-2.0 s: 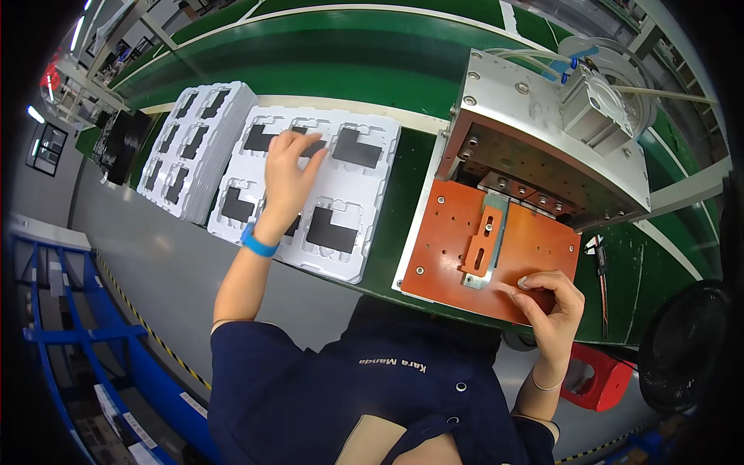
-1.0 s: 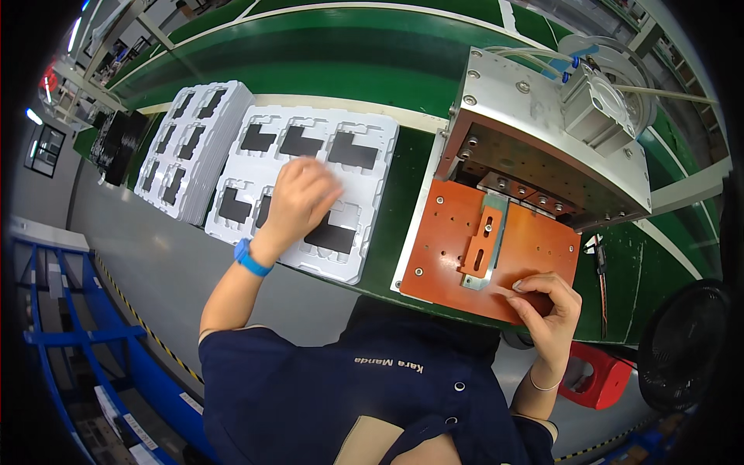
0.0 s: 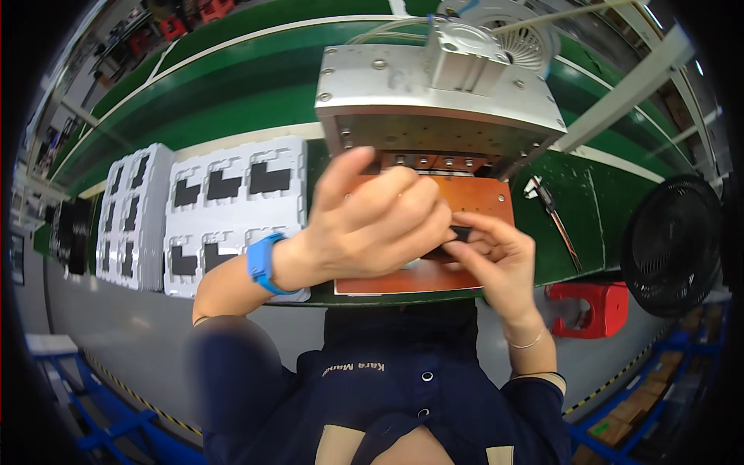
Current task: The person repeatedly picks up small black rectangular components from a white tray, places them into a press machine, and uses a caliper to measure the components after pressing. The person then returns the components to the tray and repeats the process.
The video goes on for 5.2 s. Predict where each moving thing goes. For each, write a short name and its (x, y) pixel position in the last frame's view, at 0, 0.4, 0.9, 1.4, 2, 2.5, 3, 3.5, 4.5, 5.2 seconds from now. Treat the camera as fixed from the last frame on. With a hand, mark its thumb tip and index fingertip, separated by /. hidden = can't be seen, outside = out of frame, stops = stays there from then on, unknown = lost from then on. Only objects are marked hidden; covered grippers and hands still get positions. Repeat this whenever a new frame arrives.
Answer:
black L-shaped component: (448, 242) (447, 233) (439, 234) (438, 232) (441, 232) (442, 231) (441, 234) (441, 233) (437, 207) (438, 210)
small white wipe: hidden hidden hidden (438, 209) (457, 198) (456, 197) (444, 192) (457, 221) (448, 203) (448, 202)
left hand: (446, 227)/(430, 206) (417, 319)/(439, 255) stops
right hand: (449, 246)/(451, 212) (467, 237)/(472, 226) (453, 229)/(439, 208) (453, 231)/(447, 216) (459, 226)/(448, 210) (459, 229)/(447, 209) (453, 227)/(434, 210) (453, 267)/(457, 239) (453, 238)/(462, 224) (452, 234)/(465, 221)

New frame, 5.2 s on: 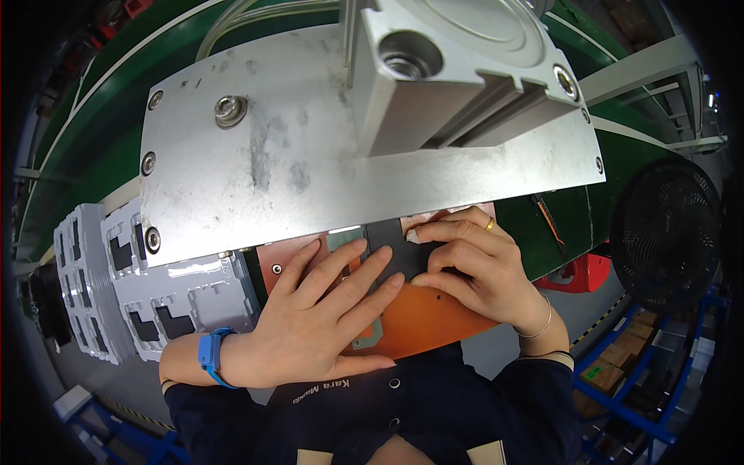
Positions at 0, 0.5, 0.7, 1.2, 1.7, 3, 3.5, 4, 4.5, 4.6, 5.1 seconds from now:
black L-shaped component: (400, 252) (399, 254) (402, 255) (419, 285) (436, 461) (378, 342) (379, 341) (378, 338) (377, 337) stops
digital caliper: (545, 214) (545, 214) (545, 214) (545, 214) (545, 214) (478, 291) (477, 292) (476, 296) (474, 309) stops
left hand: (389, 368)/(393, 282) (390, 361)/(392, 284) (391, 354)/(393, 282) (384, 338)/(391, 273) (408, 386)/(412, 374) (383, 308)/(385, 286) (380, 308)/(383, 287) (377, 304)/(381, 284) (379, 299)/(382, 281) stops
right hand: (421, 279)/(437, 264) (421, 282)/(442, 268) (421, 282)/(443, 266) (418, 269)/(435, 257) (443, 385)/(434, 393) (486, 290)/(514, 262) (481, 290)/(509, 262) (482, 289)/(508, 265) (476, 300)/(502, 276) stops

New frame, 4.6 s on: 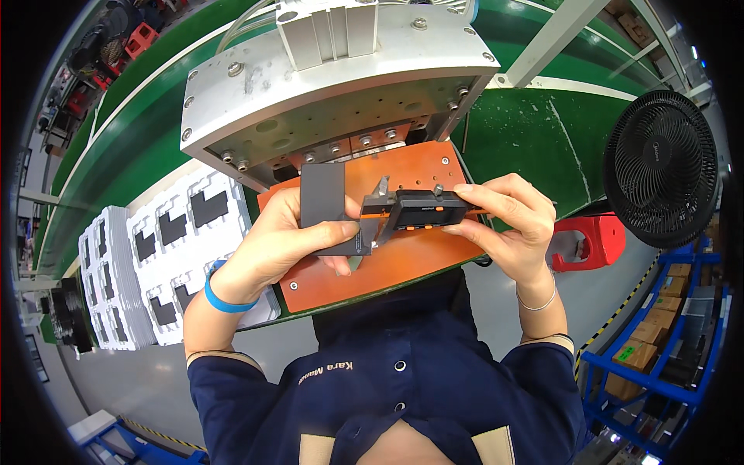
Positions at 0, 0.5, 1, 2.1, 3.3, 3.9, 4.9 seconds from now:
black L-shaped component: (328, 212) (326, 212) (325, 209) (234, 290) (227, 285) stops
black L-shaped component: (162, 312) (162, 312) (162, 312) (162, 312) hidden (405, 220) (416, 238)
digital caliper: (425, 208) (427, 205) (423, 209) (523, 144) (508, 155) stops
left hand: (351, 222)/(357, 213) (351, 221)/(356, 210) (349, 222)/(357, 210) (261, 305)/(240, 281) (162, 261)/(160, 279) (365, 203)/(365, 178) (388, 314)/(389, 245)
right hand: (447, 225)/(455, 186) (449, 223)/(459, 183) (446, 226)/(454, 188) (523, 154)/(533, 143) (522, 174)/(524, 160) (435, 221)/(432, 212) (395, 206)/(373, 184)

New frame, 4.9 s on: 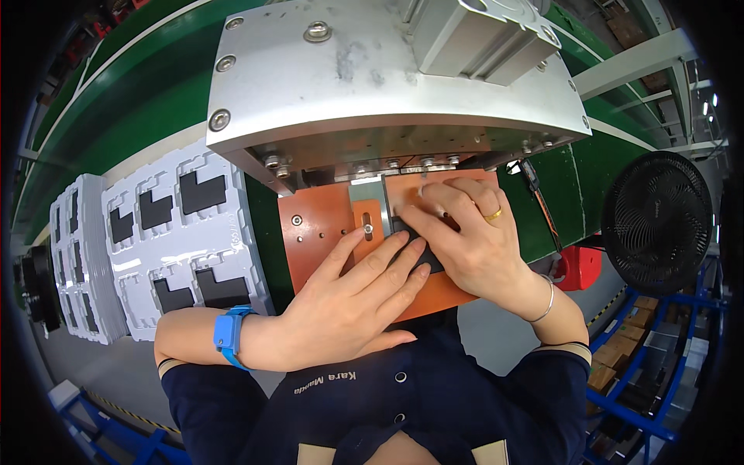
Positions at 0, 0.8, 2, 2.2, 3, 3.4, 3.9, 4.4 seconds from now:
black L-shaped component: (418, 248) (417, 243) (401, 231) (404, 238) (404, 236) (403, 229) (401, 222) (418, 221)
small white wipe: (424, 192) (418, 185) (431, 196) (433, 199) (432, 198) (431, 197) (431, 195) (471, 222)
left hand: (406, 337)/(419, 269) (407, 336)/(416, 267) (404, 340)/(406, 241) (405, 341)/(407, 245) (407, 325)/(404, 239) (410, 324)/(406, 238) (410, 320)/(414, 238) (386, 277)/(404, 224)
right hand: (430, 228)/(414, 202) (430, 232)/(414, 205) (436, 244)/(437, 214) (434, 248)/(438, 217) (434, 244)/(444, 218) (435, 242)/(449, 218) (433, 241)/(451, 217) (463, 249)/(477, 232)

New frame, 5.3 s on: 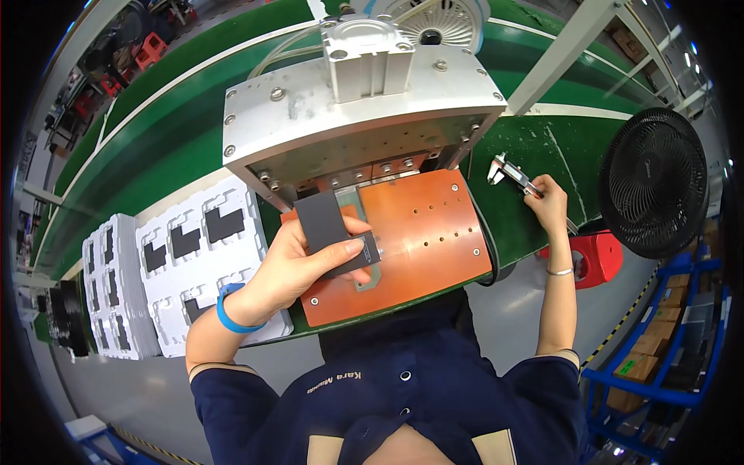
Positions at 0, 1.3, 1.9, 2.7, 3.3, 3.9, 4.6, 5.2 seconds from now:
black L-shaped component: (332, 236) (330, 241) (329, 240) (330, 238) (167, 312) (172, 325) stops
black L-shaped component: (198, 310) (198, 310) (198, 310) (198, 310) (198, 310) (198, 310) (217, 310) (421, 254)
digital caliper: (521, 181) (423, 222) (425, 232) (425, 231) (534, 168) (521, 166) (512, 175) (508, 179)
left hand: (357, 244)/(365, 231) (353, 253)/(358, 245) (352, 252)/(359, 241) (352, 250)/(359, 238) (169, 320)/(164, 289) (191, 327)/(182, 312) (221, 286)/(211, 298) (398, 260)/(407, 240)
right hand: (530, 196)/(535, 185) (436, 240)/(443, 197) (438, 252)/(444, 206) (438, 250)/(442, 207) (536, 185)/(539, 166) (520, 176)/(528, 165) (522, 184)/(528, 173) (424, 279)/(430, 240)

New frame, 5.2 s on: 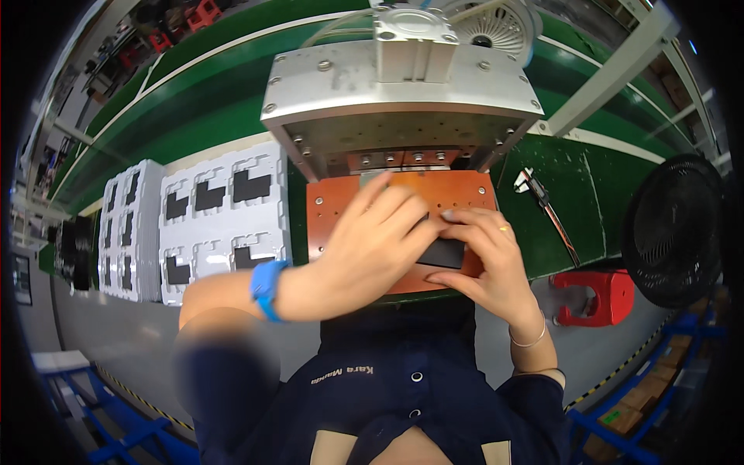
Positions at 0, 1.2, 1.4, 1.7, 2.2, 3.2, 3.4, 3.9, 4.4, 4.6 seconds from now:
black L-shaped component: (437, 250) (417, 233) (417, 235) (416, 233) (416, 234) (411, 203) (411, 203) (414, 211) stops
small white wipe: hidden (421, 207) (419, 211) (421, 181) (431, 177) (429, 193) (428, 192) (429, 198) stops
left hand: (414, 250)/(426, 232) (398, 323)/(413, 261) (398, 324)/(413, 262) (397, 323)/(411, 262) (395, 323)/(410, 261) (387, 313)/(402, 228) (387, 314)/(401, 229) (390, 321)/(403, 238) stops
right hand: (435, 275)/(448, 237) (429, 228)/(426, 212) (428, 236)/(423, 219) (433, 225)/(419, 199) (437, 221)/(421, 198) (431, 234)/(431, 209) (430, 231)/(432, 207) (431, 236)/(435, 215) stops

